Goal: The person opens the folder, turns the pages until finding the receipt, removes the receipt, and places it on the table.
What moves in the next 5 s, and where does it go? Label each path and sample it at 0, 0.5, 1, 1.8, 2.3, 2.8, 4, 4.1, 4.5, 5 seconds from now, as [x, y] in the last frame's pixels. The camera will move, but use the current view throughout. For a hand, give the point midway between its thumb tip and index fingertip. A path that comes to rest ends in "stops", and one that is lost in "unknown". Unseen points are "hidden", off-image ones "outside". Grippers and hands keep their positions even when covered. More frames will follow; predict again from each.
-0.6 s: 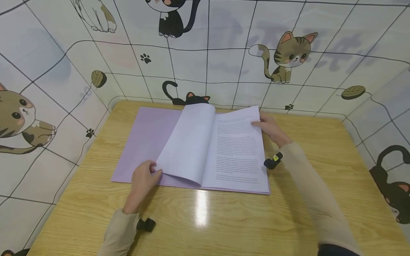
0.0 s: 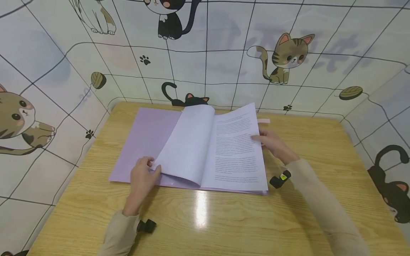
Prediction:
white printed page: [235, 149] [234, 148] [233, 146] [229, 142] [224, 143] [209, 141] [184, 143] stops
left hand: [159, 164] [187, 163] [233, 175] [236, 172] [219, 166] [195, 157] [160, 163] [160, 164] [161, 166] [164, 167]
right hand: [253, 135] [253, 139] [248, 135] [240, 131] [241, 130] [246, 133] [251, 130] [250, 130] [248, 131] [244, 134]

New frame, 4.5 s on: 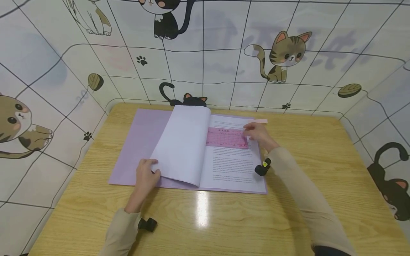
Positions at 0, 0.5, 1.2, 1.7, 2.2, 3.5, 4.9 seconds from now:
pink receipt: [227, 138] [227, 138] [227, 138] [228, 138] [230, 134] [256, 136] [296, 150]
right hand: [246, 130] [243, 134] [242, 134] [242, 132] [248, 127] [275, 130] [315, 145]

